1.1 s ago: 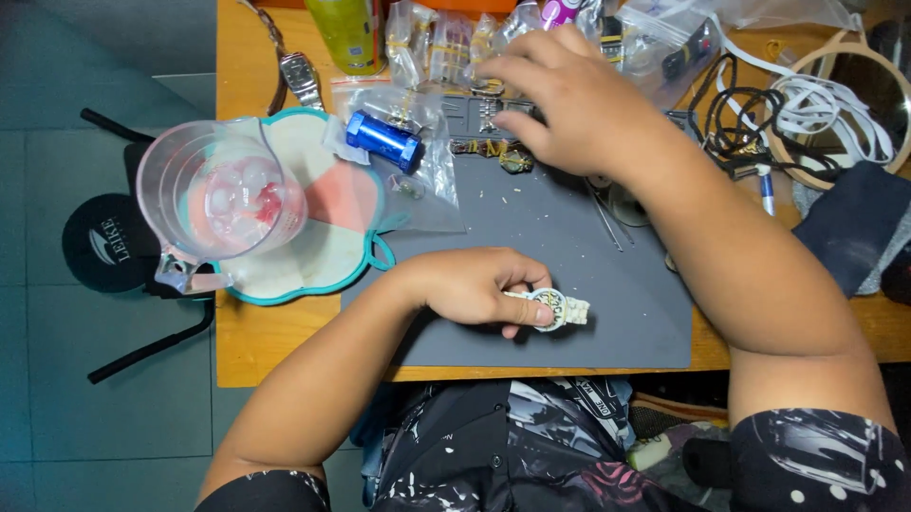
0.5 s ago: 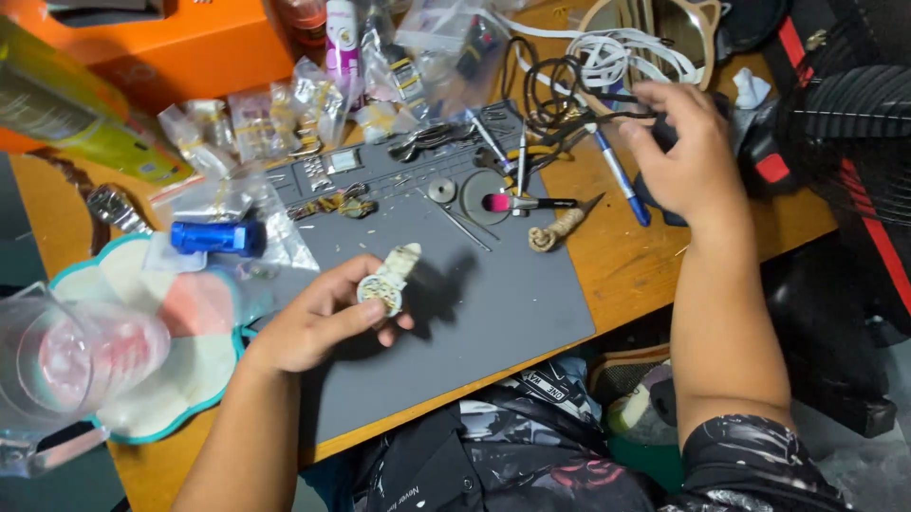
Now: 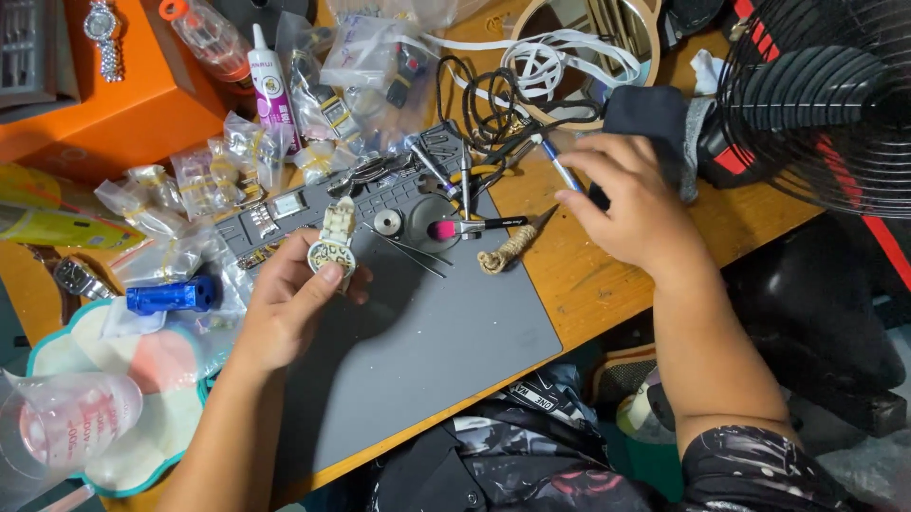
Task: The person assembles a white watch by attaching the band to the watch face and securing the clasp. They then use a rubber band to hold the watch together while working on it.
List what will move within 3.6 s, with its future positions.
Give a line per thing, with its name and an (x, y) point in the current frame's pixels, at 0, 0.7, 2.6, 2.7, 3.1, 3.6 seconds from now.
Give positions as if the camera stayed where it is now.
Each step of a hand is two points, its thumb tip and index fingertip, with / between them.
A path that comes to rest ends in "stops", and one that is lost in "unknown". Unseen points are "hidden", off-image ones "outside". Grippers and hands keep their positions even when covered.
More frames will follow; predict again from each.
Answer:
white watch: (333, 252) (308, 242) (257, 261) (250, 258) (245, 257) (340, 262)
empty clear plastic bag: (427, 14) (427, 14) (223, 182) (206, 177) (202, 184) (344, 198)
left hand: (336, 270)/(350, 257) (328, 262)/(325, 251) (296, 250)/(294, 256) (287, 244)/(278, 252) (284, 242)/(282, 248) (362, 281)/(342, 253)
right hand: (562, 194)/(561, 162) (494, 29)/(526, 42) unknown

